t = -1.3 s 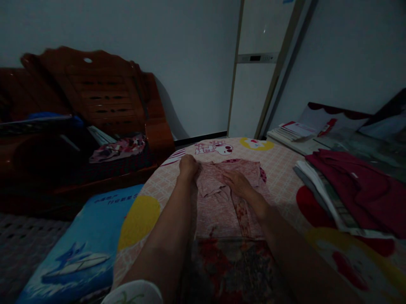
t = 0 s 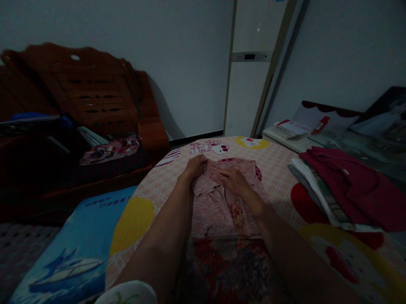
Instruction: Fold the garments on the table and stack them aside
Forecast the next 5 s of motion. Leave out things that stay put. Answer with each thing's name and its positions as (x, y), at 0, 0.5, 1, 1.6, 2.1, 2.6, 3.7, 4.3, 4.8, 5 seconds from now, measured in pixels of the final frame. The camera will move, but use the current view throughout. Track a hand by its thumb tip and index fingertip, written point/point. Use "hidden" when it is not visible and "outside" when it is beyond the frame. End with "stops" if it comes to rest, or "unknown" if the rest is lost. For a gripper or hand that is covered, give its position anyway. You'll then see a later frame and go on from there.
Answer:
left hand: (203, 165)/(208, 161) (189, 165)/(190, 165) (193, 168)/(190, 168) (193, 171)/(192, 167) (199, 161)/(197, 163) (197, 164)/(202, 163) (193, 162)/(195, 162) (227, 173)/(228, 174) (249, 186)/(249, 180) (249, 180)/(249, 165)
right hand: (221, 178)/(217, 178) (210, 191)/(206, 187) (208, 187)/(207, 190) (202, 195)/(202, 195) (224, 169)/(220, 172) (231, 170)/(227, 170) (235, 171)/(231, 171) (249, 159)/(246, 159) (249, 178)/(252, 176) (244, 166)/(246, 169)

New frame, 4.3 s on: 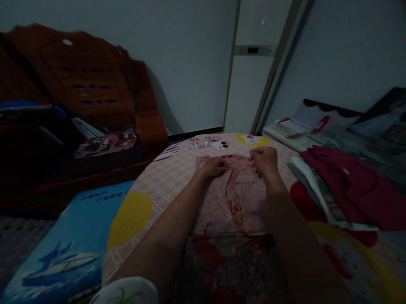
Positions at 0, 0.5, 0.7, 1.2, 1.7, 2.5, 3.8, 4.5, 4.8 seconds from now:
left hand: (226, 169)/(228, 170) (249, 183)/(248, 177) (248, 177)/(249, 162) (228, 164)/(233, 158) (227, 171)/(233, 165) (226, 172)/(230, 166) (224, 172)/(228, 162) (220, 173)/(223, 162) (214, 166)/(216, 158)
right hand: (249, 156)/(246, 156) (249, 175)/(252, 173) (244, 163)/(246, 166) (260, 159)/(256, 155) (251, 162)/(247, 156) (254, 158)/(248, 157) (247, 159)/(245, 159) (243, 163)/(235, 160) (233, 179)/(232, 168)

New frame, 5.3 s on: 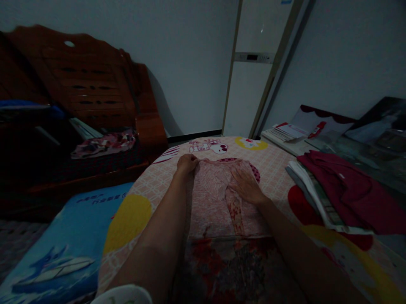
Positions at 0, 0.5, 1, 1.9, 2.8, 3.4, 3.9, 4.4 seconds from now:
pink floral shirt: (228, 227) (229, 227) (230, 228) (225, 229) (226, 228) (231, 228) (236, 240) (234, 236)
left hand: (197, 160)/(197, 162) (195, 164)/(201, 162) (195, 159)/(197, 161) (197, 159)/(197, 157) (211, 166)/(213, 164) (215, 162)/(216, 163) (230, 241)/(231, 235) (222, 252)/(222, 243)
right hand: (230, 185)/(231, 172) (231, 185)/(230, 172) (233, 177)/(228, 172) (224, 171)/(222, 170) (234, 166)/(232, 160) unknown

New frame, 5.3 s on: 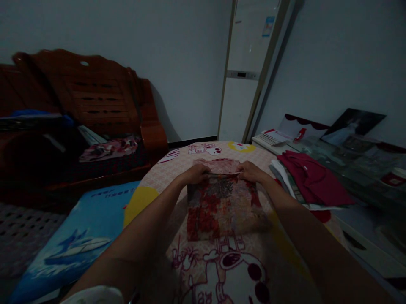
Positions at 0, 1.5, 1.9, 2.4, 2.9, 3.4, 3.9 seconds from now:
pink floral shirt: (225, 200) (219, 190) (220, 186) (221, 186) (220, 188) (219, 191) (220, 192)
left hand: (208, 177)/(208, 180) (211, 171)/(213, 165) (215, 185)/(214, 177) (213, 193)/(211, 180) (204, 172)/(203, 164) (198, 161)/(198, 161) (198, 164)/(198, 162)
right hand: (239, 178)/(237, 179) (226, 168)/(225, 163) (229, 184)/(229, 174) (239, 187)/(240, 178) (238, 176)/(237, 171) (234, 163)/(233, 161) (235, 164)/(231, 161)

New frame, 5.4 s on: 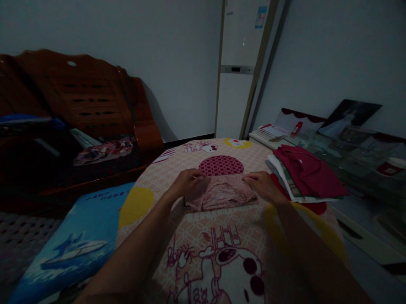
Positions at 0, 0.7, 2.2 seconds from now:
left hand: (202, 178)/(204, 181) (196, 179)/(196, 179) (218, 199)/(221, 184)
right hand: (245, 179)/(243, 184) (230, 190)/(227, 179) (229, 193)/(227, 179)

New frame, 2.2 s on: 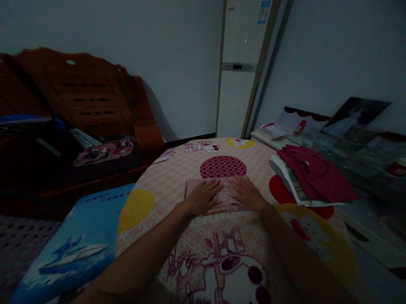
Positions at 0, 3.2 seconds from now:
pink floral shirt: (221, 195) (290, 184)
left hand: (220, 202)/(223, 186) (293, 176)/(283, 165)
right hand: (231, 194)/(229, 181) (308, 189)/(307, 187)

